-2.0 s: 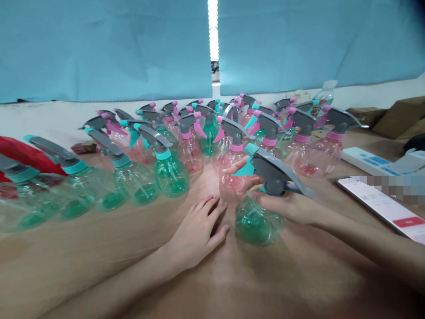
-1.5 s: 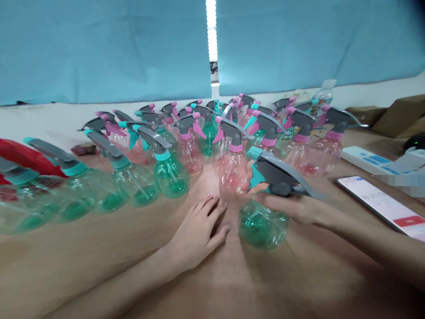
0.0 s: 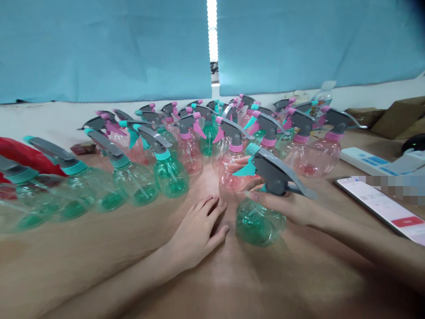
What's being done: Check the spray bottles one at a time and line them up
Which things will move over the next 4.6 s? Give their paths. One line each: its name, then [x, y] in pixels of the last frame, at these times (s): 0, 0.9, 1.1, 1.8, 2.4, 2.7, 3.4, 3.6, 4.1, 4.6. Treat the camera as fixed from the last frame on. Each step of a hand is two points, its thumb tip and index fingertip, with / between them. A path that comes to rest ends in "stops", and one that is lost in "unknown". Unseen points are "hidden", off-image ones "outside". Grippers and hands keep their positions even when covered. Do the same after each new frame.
green spray bottle: [265, 206] [264, 206] [264, 206] [266, 207] [266, 206] [266, 207] [265, 207] [264, 207] [263, 208] [251, 206]
right hand: [244, 191]/[248, 192] [247, 192]/[248, 191] [250, 192]/[249, 196] [257, 196]/[251, 196] [255, 196]/[237, 178] [255, 196]/[237, 176] [244, 191]/[238, 178] [243, 190]/[238, 178] [241, 188]/[263, 195] [241, 191]/[236, 187]

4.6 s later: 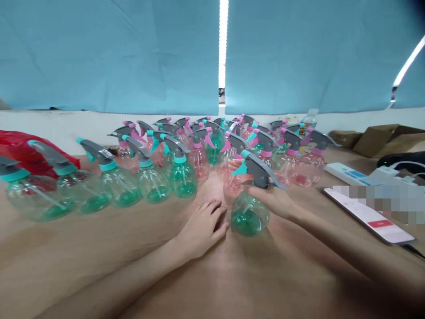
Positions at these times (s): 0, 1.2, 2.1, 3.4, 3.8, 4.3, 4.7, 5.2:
green spray bottle: [254, 199] [253, 204] [211, 174] [213, 166] stops
pink spray bottle: [234, 162] [234, 162] [234, 162] [238, 163] [238, 164] [246, 176] [245, 221] [245, 233]
left hand: [228, 223]/[229, 209] [226, 224]/[228, 211] [199, 229]/[203, 222] [203, 217]/[207, 211] [205, 215]/[209, 209] [219, 211]/[219, 200] [247, 254]/[232, 202] [249, 269]/[244, 212]
right hand: [247, 187]/[242, 185] [236, 200]/[238, 189] [202, 183]/[217, 162] [234, 167]/[242, 152] [231, 168]/[238, 160] [240, 185]/[247, 171] [258, 243]/[264, 230] [239, 230]/[232, 208]

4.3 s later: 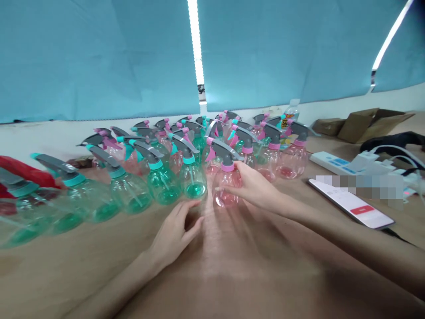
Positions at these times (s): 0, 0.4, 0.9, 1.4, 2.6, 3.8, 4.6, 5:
pink spray bottle: [227, 177] [223, 229] [220, 242] [222, 242] [224, 203] stops
left hand: [200, 217]/[201, 205] [228, 262]/[212, 207] [229, 278]/[223, 217] [229, 286]/[225, 231] [212, 237]/[214, 219] [213, 237]/[213, 222] stops
right hand: [219, 188]/[228, 172] [231, 253]/[238, 238] [207, 244]/[203, 217] [205, 257]/[176, 220] [209, 194]/[214, 196] [208, 195]/[199, 191] [208, 201]/[225, 202] [206, 193]/[213, 196]

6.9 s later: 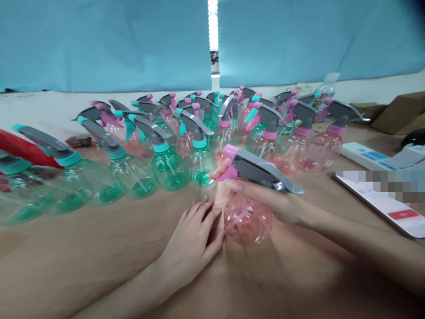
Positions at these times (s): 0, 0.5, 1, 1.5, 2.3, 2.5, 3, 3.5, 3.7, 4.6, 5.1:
pink spray bottle: [252, 203] [251, 203] [252, 204] [251, 203] [251, 203] [251, 204] [250, 204] [250, 203] [251, 203] [252, 203] [264, 203]
right hand: [226, 186]/[224, 185] [226, 185]/[226, 187] [229, 183]/[241, 191] [226, 185]/[230, 188] [227, 186]/[222, 178] [226, 188]/[224, 178] [226, 188]/[238, 170] [226, 186]/[245, 170] [225, 185]/[243, 168] [227, 183]/[239, 169] [243, 181]/[251, 176]

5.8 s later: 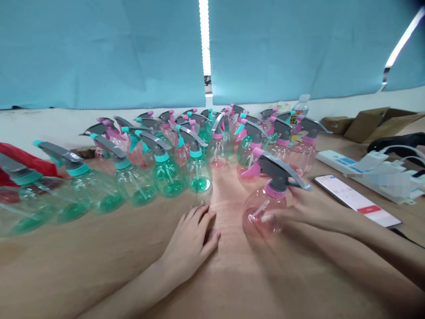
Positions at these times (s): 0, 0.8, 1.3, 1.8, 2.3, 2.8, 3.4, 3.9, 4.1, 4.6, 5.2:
pink spray bottle: [269, 200] [234, 169] [226, 161] [223, 152] stops
pink spray bottle: [252, 153] [252, 153] [252, 153] [252, 153] [254, 153] [268, 166] [261, 213] [229, 211] [232, 201] [235, 190] [237, 190]
left hand: [218, 231]/[218, 217] [217, 230]/[217, 215] [215, 231]/[217, 215] [216, 230]/[217, 214] [240, 207]/[243, 203] [249, 206]/[246, 190] [262, 248]/[248, 198] [236, 253]/[224, 210] [223, 240]/[218, 212] [214, 231]/[215, 212] [214, 230]/[215, 212]
right hand: [261, 212]/[255, 180] [232, 178]/[239, 164] [224, 168]/[231, 155] [240, 164]/[240, 153] [247, 156]/[256, 144] [258, 170]/[265, 165] [254, 217]/[254, 198] [208, 199]/[205, 184] [217, 181]/[213, 176] [218, 174]/[218, 170] [219, 174]/[227, 178]

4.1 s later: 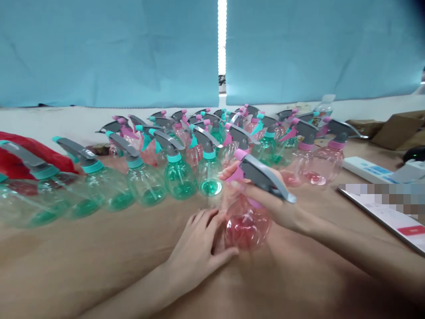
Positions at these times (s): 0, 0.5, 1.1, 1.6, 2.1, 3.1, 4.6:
pink spray bottle: [250, 208] [259, 195] [263, 194] [257, 194] stops
left hand: [236, 250]/[231, 218] [225, 238]/[227, 218] stops
right hand: [235, 186]/[230, 179] [236, 177]/[236, 174] [238, 178]/[245, 183] [237, 176]/[232, 168] [238, 176]/[233, 170] [237, 178]/[236, 169] [238, 176]/[250, 181]

